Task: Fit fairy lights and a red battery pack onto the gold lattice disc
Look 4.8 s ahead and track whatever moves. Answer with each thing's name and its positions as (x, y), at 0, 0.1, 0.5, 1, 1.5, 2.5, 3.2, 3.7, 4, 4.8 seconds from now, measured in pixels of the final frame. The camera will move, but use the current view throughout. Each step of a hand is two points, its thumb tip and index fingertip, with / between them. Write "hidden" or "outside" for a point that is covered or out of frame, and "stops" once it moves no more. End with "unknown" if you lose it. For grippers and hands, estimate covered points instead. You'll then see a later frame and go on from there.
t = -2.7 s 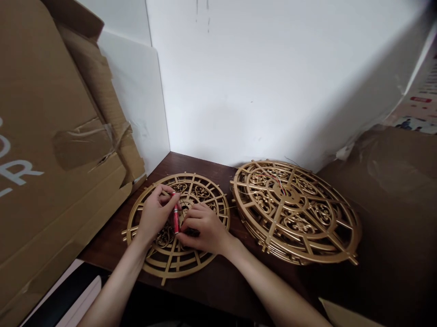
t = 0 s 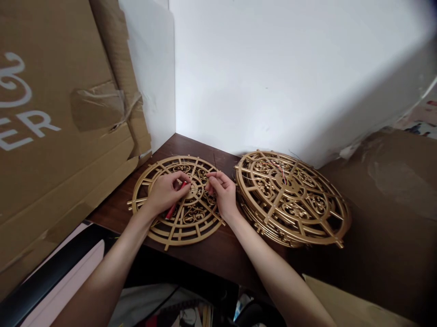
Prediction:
red cylindrical battery pack: (175, 204) (176, 207) (173, 207) (179, 200) (179, 184) (168, 179) stops
thin fairy light wire: (207, 176) (207, 176) (205, 176) (203, 178) (204, 177) (191, 179) (183, 181) stops
left hand: (192, 186)/(190, 185) (191, 186)/(189, 186) (187, 182)/(190, 182) (189, 194)/(184, 192) (180, 185)/(186, 184) (182, 176)/(180, 177) stops
right hand: (210, 177)/(207, 177) (210, 177)/(206, 177) (208, 178)/(205, 179) (206, 178)/(203, 179) (206, 178)/(203, 178) (201, 186)/(199, 185) (189, 196)/(182, 188) (190, 195)/(184, 193) stops

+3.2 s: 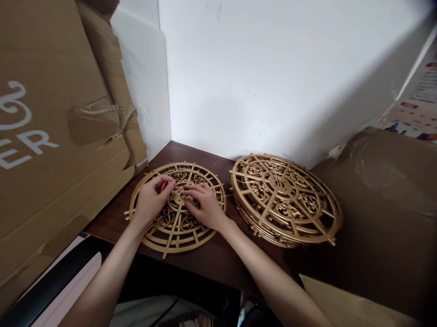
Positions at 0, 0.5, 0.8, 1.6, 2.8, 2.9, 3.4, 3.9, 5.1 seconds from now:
right hand: (185, 202)/(178, 195) (186, 201)/(181, 200) (186, 201)/(182, 200) (186, 201)/(182, 200) stops

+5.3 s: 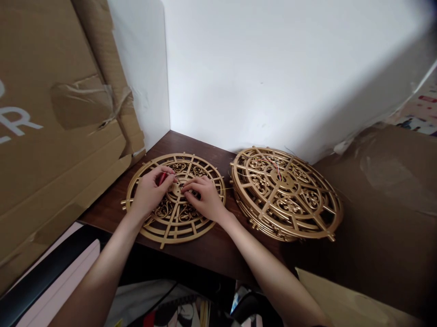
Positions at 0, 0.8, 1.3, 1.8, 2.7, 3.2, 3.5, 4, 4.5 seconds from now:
thin fairy light wire: (179, 183) (178, 184) (178, 185) (178, 184) (188, 179) (187, 178) (185, 179) stops
left hand: (174, 177)/(174, 176) (175, 176)/(174, 176) (174, 177)/(174, 176) (175, 177)/(174, 175) (184, 187)/(183, 178) (179, 181)/(178, 176) (175, 179)/(175, 176) stops
right hand: (185, 193)/(181, 195) (185, 193)/(181, 195) (185, 193)/(181, 195) (185, 193)/(181, 195) (194, 183)/(192, 183) (193, 181)/(194, 178) (192, 183)/(193, 177) (192, 184)/(208, 160) (191, 185)/(204, 164)

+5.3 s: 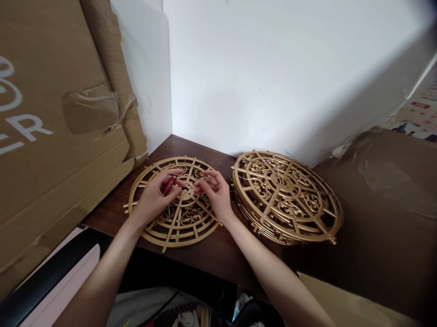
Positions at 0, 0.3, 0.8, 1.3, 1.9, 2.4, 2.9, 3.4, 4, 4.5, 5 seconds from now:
red cylindrical battery pack: (169, 187) (172, 188) (171, 189) (164, 190) (164, 189) (161, 187) (162, 188) (159, 187) (166, 191) (165, 189) (170, 192)
thin fairy light wire: (192, 184) (191, 186) (191, 182) (185, 187) (185, 188) (183, 187) (185, 186) (182, 188) (194, 182) (191, 183) (192, 187)
left hand: (184, 188)/(183, 171) (186, 192)/(186, 173) (187, 190)/(190, 179) (185, 187)/(185, 186) (182, 189)/(181, 186) (180, 187)/(180, 185) (181, 187)/(180, 184) (176, 186)/(175, 182) (184, 191)/(185, 185) (182, 187)/(182, 186) (186, 192)/(186, 190)
right hand: (200, 181)/(204, 174) (196, 185)/(206, 167) (194, 185)/(191, 186) (187, 193)/(183, 194) (187, 192)/(184, 193) (186, 193)/(184, 194) (188, 191)/(187, 194) (186, 195)/(186, 196) (204, 180)/(202, 181) (204, 181)/(210, 170) (195, 190)/(195, 171)

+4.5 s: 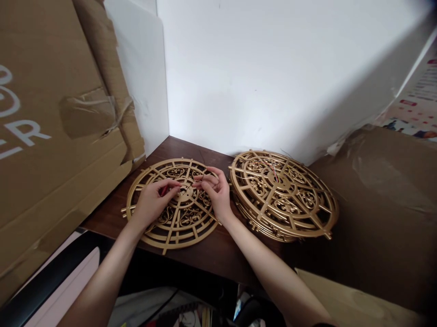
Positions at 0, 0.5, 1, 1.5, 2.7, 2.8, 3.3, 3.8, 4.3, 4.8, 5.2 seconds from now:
thin fairy light wire: (189, 184) (190, 188) (181, 188) stops
right hand: (202, 182)/(207, 171) (193, 190)/(193, 173) (192, 196)/(177, 200) (188, 196)/(177, 196) (191, 194)/(181, 199) stops

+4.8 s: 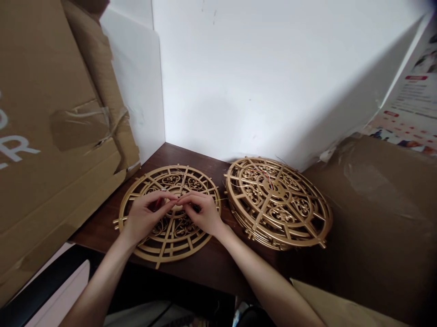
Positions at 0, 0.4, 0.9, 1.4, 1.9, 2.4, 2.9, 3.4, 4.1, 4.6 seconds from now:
red cylindrical battery pack: (159, 203) (157, 204) (157, 204) (156, 203) (160, 203) (171, 206) (168, 205) (172, 204) (174, 209) (171, 212)
left hand: (177, 203)/(176, 200) (177, 203)/(175, 200) (176, 202)/(176, 199) (176, 203)/(175, 200) (176, 201)/(176, 201) (172, 196)/(172, 191) (172, 195)/(173, 190) (173, 196)/(176, 194) (177, 201)/(182, 191) (177, 202)/(182, 195)
right hand: (185, 204)/(175, 209) (185, 206)/(175, 210) (183, 206)/(175, 212) (181, 208)/(174, 212) (178, 204)/(174, 199) (179, 193)/(178, 193) (177, 199)/(176, 198) (175, 202)/(174, 203) (179, 202)/(178, 204) (178, 204)/(178, 206)

